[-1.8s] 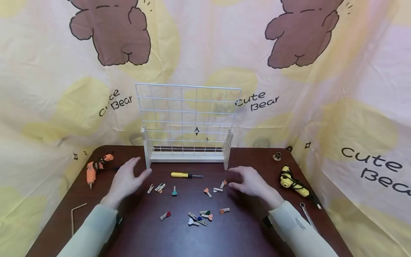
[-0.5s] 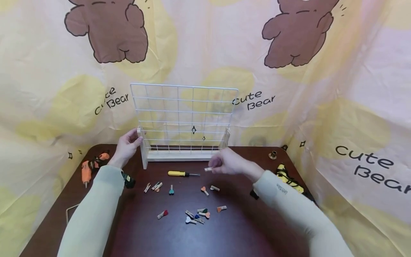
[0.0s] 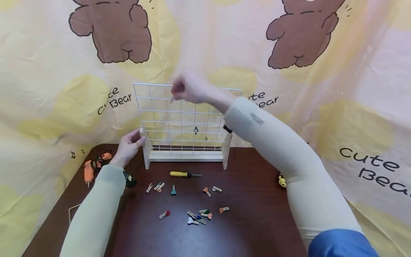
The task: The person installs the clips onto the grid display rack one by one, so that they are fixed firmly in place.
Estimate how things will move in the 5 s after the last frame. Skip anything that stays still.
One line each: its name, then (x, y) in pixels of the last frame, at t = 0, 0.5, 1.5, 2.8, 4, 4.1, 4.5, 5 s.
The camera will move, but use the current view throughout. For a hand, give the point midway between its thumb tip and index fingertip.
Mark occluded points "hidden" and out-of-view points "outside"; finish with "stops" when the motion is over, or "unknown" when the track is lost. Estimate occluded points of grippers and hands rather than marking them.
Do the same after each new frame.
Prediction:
orange heart clip: (173, 99) (140, 80) (135, 81) stops
pale blue heart clip: (217, 189) (217, 189) (217, 189) (209, 175) (143, 81) stops
right hand: (176, 98) (145, 76) (136, 79) (210, 176) (141, 79) (141, 79) (145, 77) (189, 139)

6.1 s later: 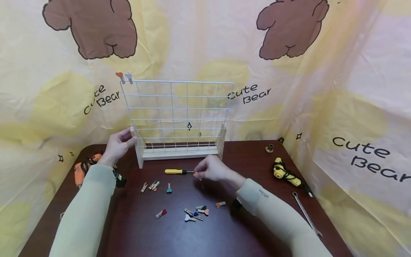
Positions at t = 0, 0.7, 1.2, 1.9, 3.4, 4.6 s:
orange heart clip: (196, 176) (146, 86) (138, 76) stops
dark green heart clip: (201, 208) (201, 208) (201, 208) (201, 208) (193, 172) (146, 75)
right hand: (198, 175) (146, 85) (137, 74) (152, 83) (197, 172) (151, 73)

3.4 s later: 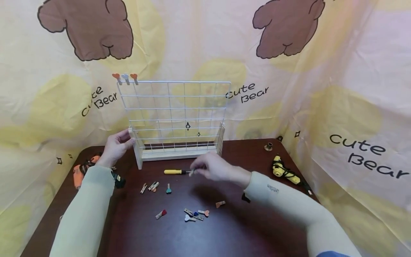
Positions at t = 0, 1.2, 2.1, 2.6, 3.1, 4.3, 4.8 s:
dark green heart clip: (192, 172) (143, 76) stops
orange heart clip: (220, 204) (220, 204) (220, 204) (217, 202) (198, 157) (153, 79) (153, 79)
right hand: (195, 172) (147, 73) (197, 169) (219, 202) (197, 160) (158, 72) (185, 141)

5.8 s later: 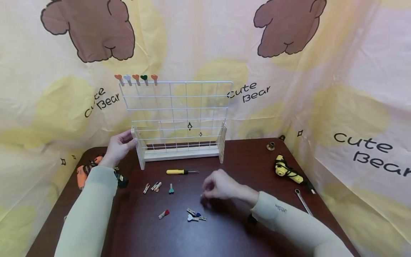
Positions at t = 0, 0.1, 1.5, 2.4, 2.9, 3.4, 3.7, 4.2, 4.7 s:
salmon pink heart clip: (203, 198) (199, 178) (162, 79) stops
navy blue heart clip: (200, 216) (200, 216) (200, 216) (199, 216) (199, 212) (186, 164) (179, 99) (169, 78) (170, 79)
right hand: (206, 195) (202, 178) (162, 73) (199, 216) (203, 213) (189, 162) (179, 98) (171, 76) (178, 107)

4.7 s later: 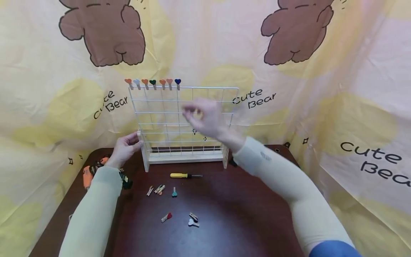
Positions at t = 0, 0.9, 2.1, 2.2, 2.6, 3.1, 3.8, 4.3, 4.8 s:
purple heart clip: (193, 217) (192, 215) (190, 149) (189, 129) (188, 83) stops
pale blue heart clip: (193, 223) (193, 223) (193, 223) (193, 223) (193, 223) (193, 223) (193, 223) (191, 225) (191, 207)
right hand: (185, 111) (199, 216) (191, 149) (190, 130) (190, 83) (187, 83) (194, 211) (193, 225) (194, 206)

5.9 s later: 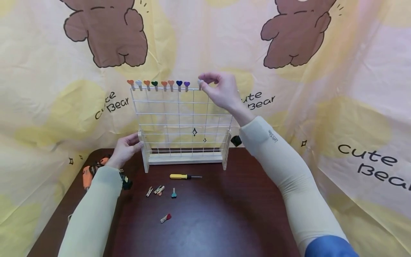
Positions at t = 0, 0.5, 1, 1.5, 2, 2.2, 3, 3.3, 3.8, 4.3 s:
teal heart clip: (173, 193) (173, 193) (173, 193) (172, 195) (174, 197) (177, 195) (207, 92) (204, 86) stops
right hand: (202, 81) (199, 82) (179, 164) (175, 196) (176, 199) (178, 198) (207, 95) (206, 86) (207, 99) (169, 209)

